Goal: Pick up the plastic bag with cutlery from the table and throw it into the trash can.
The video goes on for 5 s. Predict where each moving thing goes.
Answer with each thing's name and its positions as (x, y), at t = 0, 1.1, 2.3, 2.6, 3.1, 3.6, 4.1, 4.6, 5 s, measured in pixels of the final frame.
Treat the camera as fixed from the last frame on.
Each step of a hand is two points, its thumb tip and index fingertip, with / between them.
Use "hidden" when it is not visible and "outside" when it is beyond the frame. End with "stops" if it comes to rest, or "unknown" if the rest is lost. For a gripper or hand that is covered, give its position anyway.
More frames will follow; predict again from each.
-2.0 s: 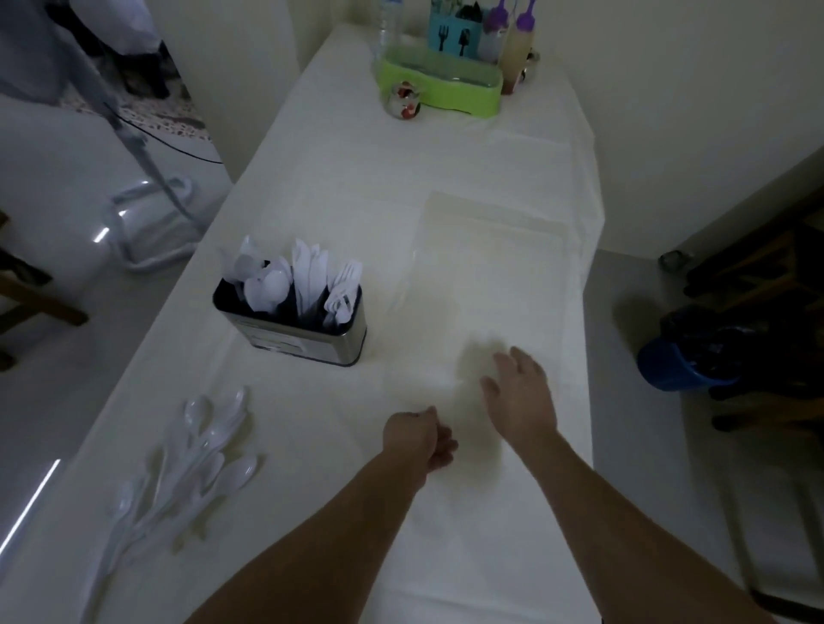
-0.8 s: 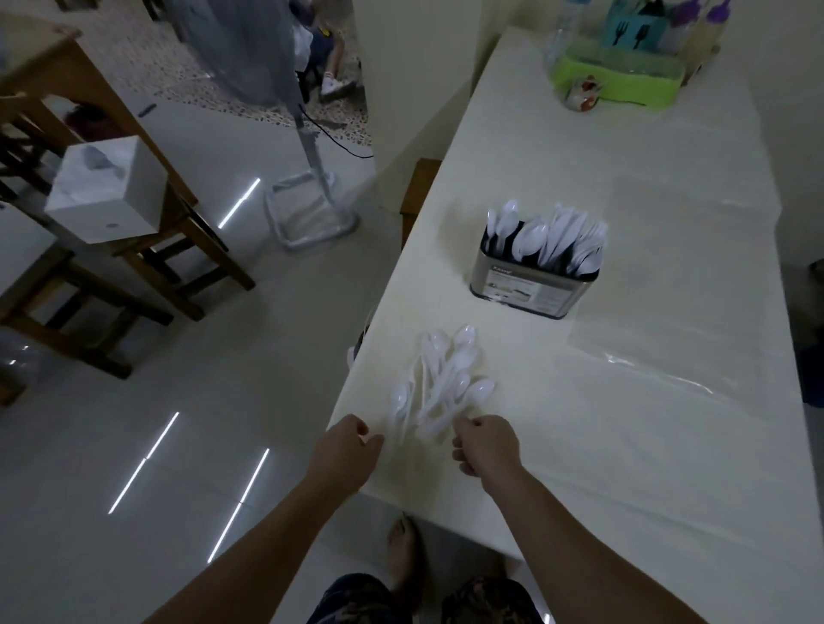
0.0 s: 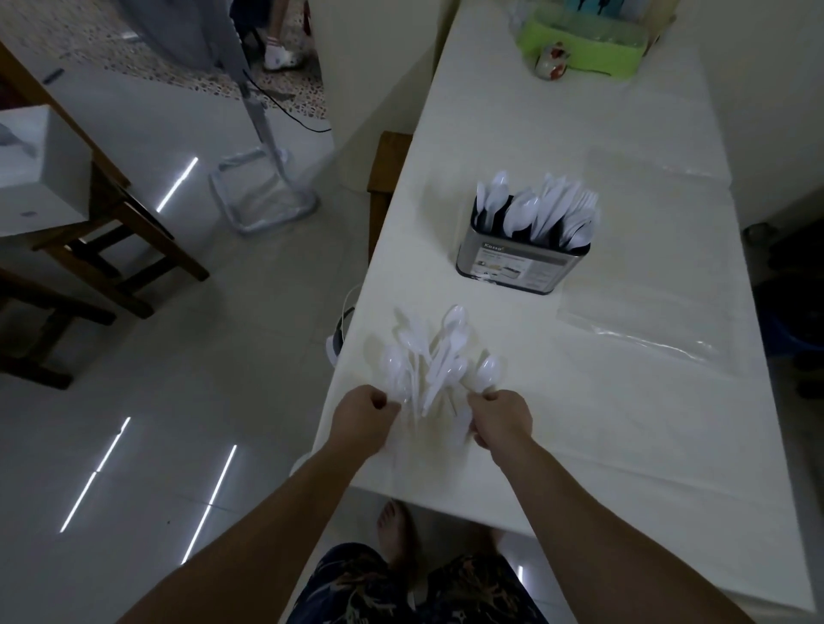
bunch of white plastic spoons: (448, 376) (435, 355) (385, 351) (354, 358) (374, 358) (375, 348) (367, 347) (414, 332) (456, 336)
left hand: (395, 403)/(386, 416) (422, 375)/(434, 374) (389, 367)/(399, 381) (369, 378)/(372, 380) (394, 371)/(387, 382) (392, 361)/(394, 375) (385, 358)/(386, 373) (431, 335)/(433, 353) (471, 356)/(466, 375)
right hand: (471, 397)/(470, 415) (453, 372)/(446, 372) (401, 385)/(394, 383) (435, 383)/(449, 401) (455, 378)/(454, 402) (403, 374)/(402, 392) (444, 367)/(446, 376) (420, 378)/(419, 390) (484, 312)/(492, 311)

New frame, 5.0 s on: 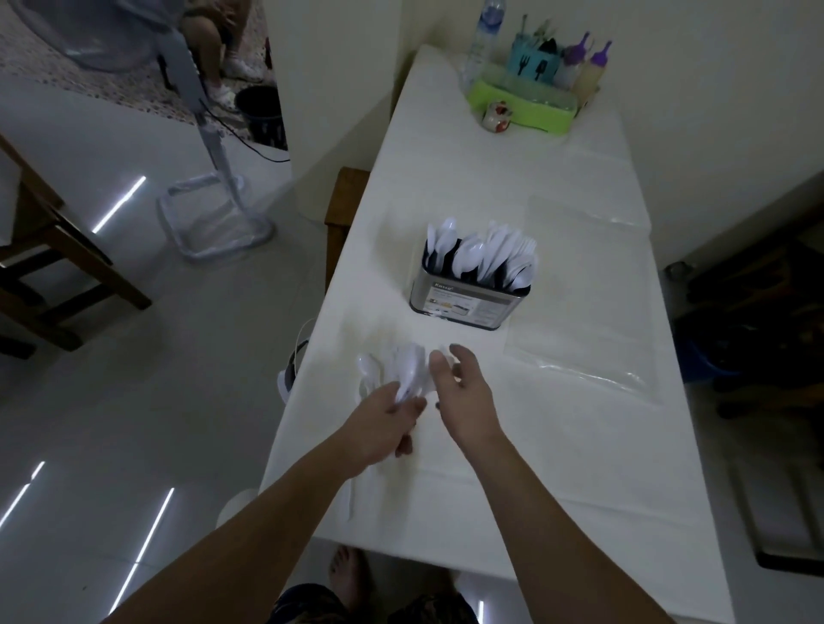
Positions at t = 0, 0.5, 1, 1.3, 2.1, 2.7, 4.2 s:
bunch of white plastic spoons: (408, 373) (436, 377) (442, 366) (433, 357) (438, 355) (406, 379) (462, 376)
left hand: (422, 394)/(417, 413) (446, 410)/(444, 405) (446, 393)/(435, 404) (452, 380)/(445, 403) (453, 377)/(460, 398) (399, 392)/(386, 409) (450, 383)/(460, 399)
right hand: (434, 352)/(442, 349) (442, 355)/(441, 363) (440, 355)/(442, 347) (452, 365)/(449, 342) (489, 353)/(476, 360) (462, 392)/(445, 394) (474, 374)/(465, 367)

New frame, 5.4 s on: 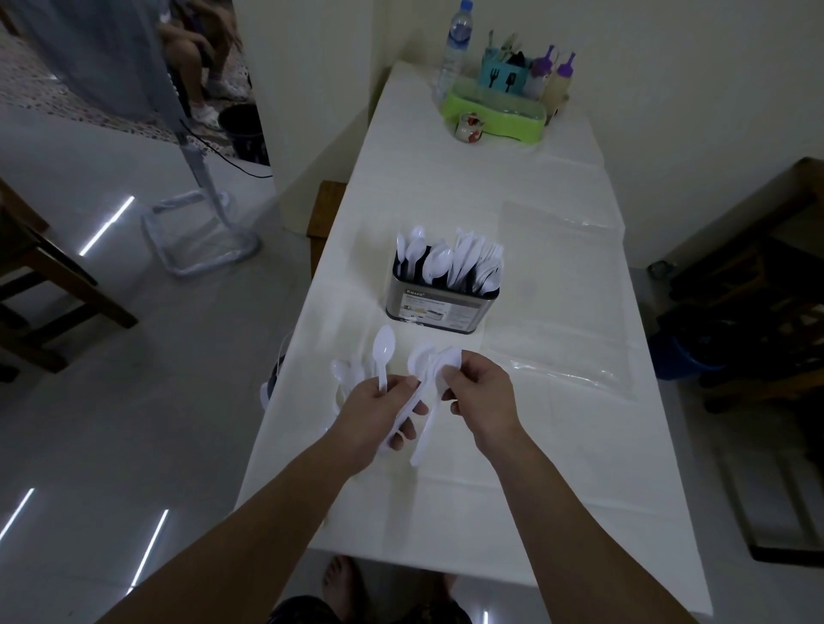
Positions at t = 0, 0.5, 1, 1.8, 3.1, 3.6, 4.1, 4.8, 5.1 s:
bunch of white plastic spoons: (429, 380) (425, 384) (423, 385) (429, 369) (412, 252) stops
white plastic forks: hidden hidden hidden hidden (371, 403) (371, 403) (371, 403) (334, 409) (332, 406)
left hand: (412, 380)/(423, 400) (414, 382)/(428, 408) (411, 371)/(434, 428) (437, 396)/(430, 411) (392, 302)/(396, 266) (359, 307)/(368, 270) (301, 359)/(306, 347) (327, 437)/(320, 447) (330, 430)/(325, 448)
right hand: (450, 374)/(439, 364) (439, 372)/(428, 370) (442, 368)/(429, 368) (442, 357)/(425, 342) (437, 245)/(423, 245) (416, 256)/(420, 244) (421, 267)/(425, 244) (357, 412)/(354, 404) (349, 416)/(357, 417)

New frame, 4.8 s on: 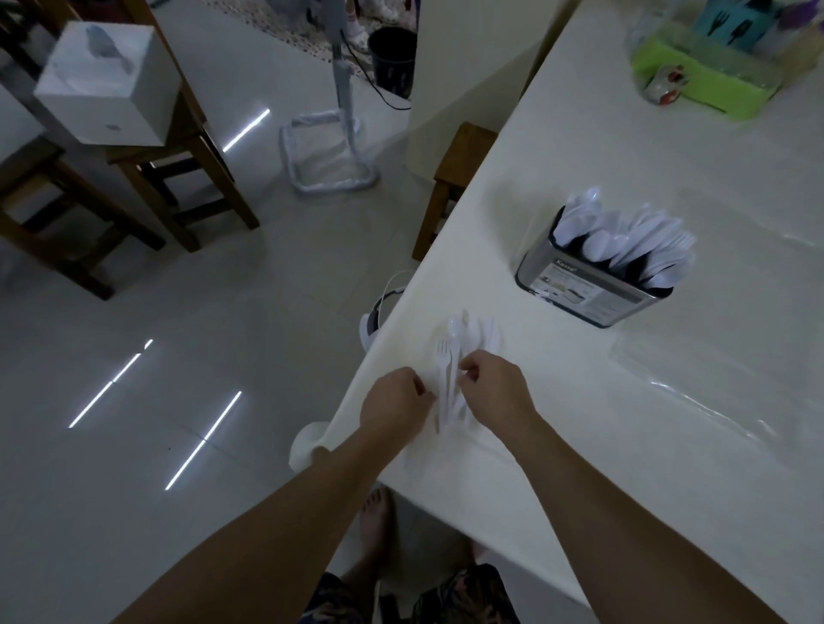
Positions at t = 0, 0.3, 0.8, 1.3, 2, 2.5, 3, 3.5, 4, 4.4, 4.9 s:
small bunch of white plastic spoons: hidden hidden hidden (418, 351) (414, 361) (415, 358) (426, 344) (449, 345) (432, 351) (436, 357) (434, 371)
white plastic forks: (443, 363) (443, 360) (438, 344) stops
white plastic knives: (487, 338) (487, 338) (487, 338) (487, 338) (494, 350) (524, 355) (531, 371) stops
left hand: (429, 388)/(420, 395) (434, 382)/(425, 398) (415, 376)/(406, 385) (411, 345)/(417, 352) (413, 369)/(417, 367) (413, 365)/(419, 367) (412, 359)/(425, 361) (439, 356)/(451, 363) (424, 356)/(427, 362) (426, 365)/(435, 372) (425, 376)/(433, 382)
right hand: (466, 373)/(463, 364) (456, 374)/(462, 378) (471, 380)/(476, 397) (469, 386)/(464, 403) (491, 381)/(498, 390) (479, 373)/(482, 370) (445, 372)/(438, 388) (433, 383)/(424, 398) (469, 406)/(462, 392) (472, 415)/(461, 400) (470, 411)/(475, 417)

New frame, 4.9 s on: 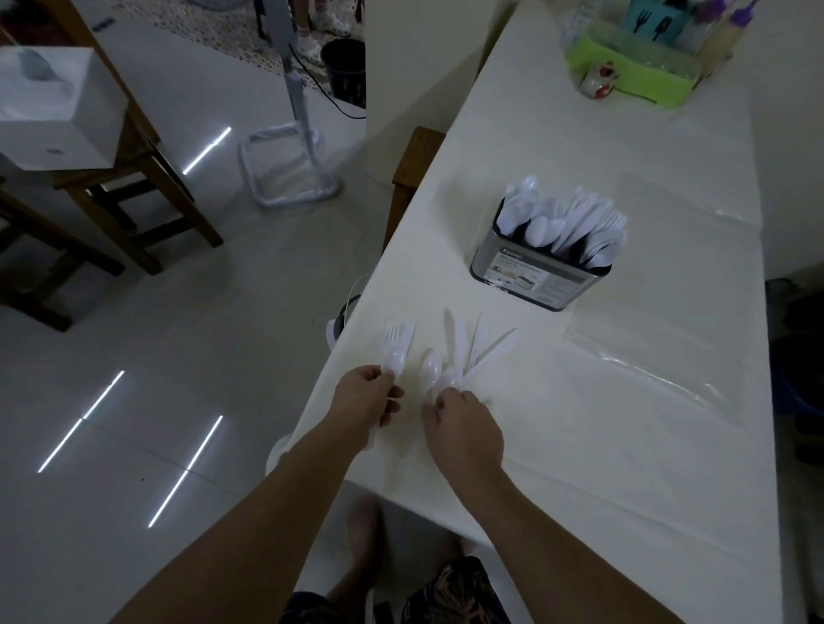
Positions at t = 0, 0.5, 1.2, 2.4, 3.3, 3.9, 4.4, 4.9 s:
small bunch of white plastic spoons: (393, 365) (389, 372) (389, 369) (419, 359) (497, 300) (538, 200) (533, 193) (514, 218)
left hand: (387, 372)/(395, 377) (383, 380)/(394, 387) (381, 378)/(389, 380) (409, 365)/(427, 369) (481, 298)/(507, 300) (451, 290)/(452, 279) (440, 334)/(434, 333) (438, 341)/(432, 340)
right hand: (431, 401)/(437, 408) (413, 402)/(442, 401) (434, 407)/(435, 420) (414, 371)/(411, 385) (515, 279)/(507, 277) (580, 152)/(565, 151) (580, 141)/(569, 139) (522, 214)/(511, 216)

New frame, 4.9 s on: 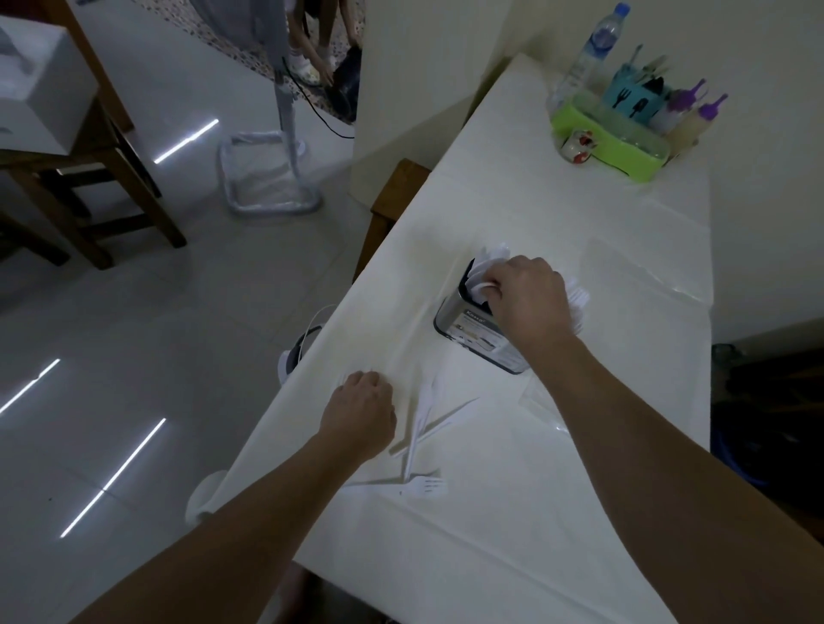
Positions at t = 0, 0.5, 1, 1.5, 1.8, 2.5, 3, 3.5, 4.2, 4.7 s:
white plastic forks: (341, 392) (341, 392) (341, 392) (341, 406) (342, 396) (370, 417) (417, 412) (461, 415) (612, 319) (560, 332)
left hand: (390, 399)/(385, 396) (366, 393)/(377, 376) (310, 427)/(302, 435) (338, 419)/(321, 428) (336, 419)/(332, 421) (371, 431)/(365, 446) (408, 422)/(420, 450) (455, 425)/(449, 460) (508, 383)/(516, 346) (504, 378)/(519, 341)
right hand: (489, 283)/(477, 282) (486, 304)/(494, 282) (394, 466)/(404, 481) (386, 474)/(381, 502) (386, 489)/(373, 507) (379, 460)/(366, 471) (436, 409)/(434, 402) (473, 410)/(471, 402) (653, 313)/(644, 305) (574, 331)/(570, 327)

